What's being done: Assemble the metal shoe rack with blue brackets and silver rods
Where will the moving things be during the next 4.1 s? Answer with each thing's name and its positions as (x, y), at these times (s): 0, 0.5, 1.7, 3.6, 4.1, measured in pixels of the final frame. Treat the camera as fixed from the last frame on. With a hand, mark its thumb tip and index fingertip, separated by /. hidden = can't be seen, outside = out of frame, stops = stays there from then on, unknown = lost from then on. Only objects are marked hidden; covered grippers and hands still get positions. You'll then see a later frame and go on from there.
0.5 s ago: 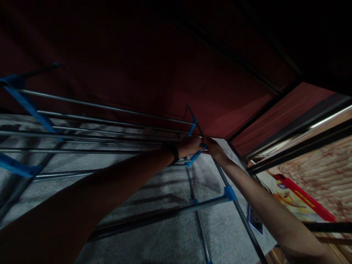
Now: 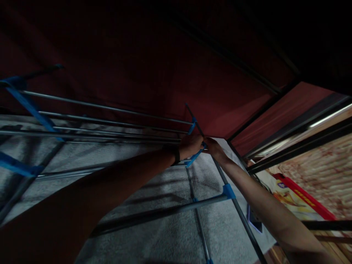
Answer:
metal shoe rack with blue brackets: (121, 165) (121, 162) (123, 165) (121, 177) (124, 178)
silver metal rod: (113, 141) (113, 140) (114, 141) (80, 144) (80, 144)
left hand: (202, 147)/(201, 144) (202, 148)/(200, 146) (202, 147)/(201, 146) (12, 148)/(18, 148) (32, 173)/(27, 168)
right hand: (202, 138)/(199, 140) (201, 136)/(198, 140) (201, 137)/(198, 141) (126, 164)/(123, 162) (124, 164)/(123, 164)

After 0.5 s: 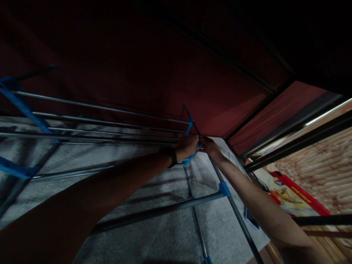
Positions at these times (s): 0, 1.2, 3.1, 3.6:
metal shoe rack with blue brackets: (118, 163) (121, 165) (119, 177) (122, 178)
silver metal rod: (110, 141) (111, 142) (76, 144) (76, 144)
left hand: (199, 147)/(198, 145) (200, 147)/(198, 145) (8, 150)/(14, 150) (29, 175)/(23, 170)
right hand: (198, 135)/(196, 139) (199, 137)/(195, 140) (124, 165)/(121, 163) (122, 165)/(121, 165)

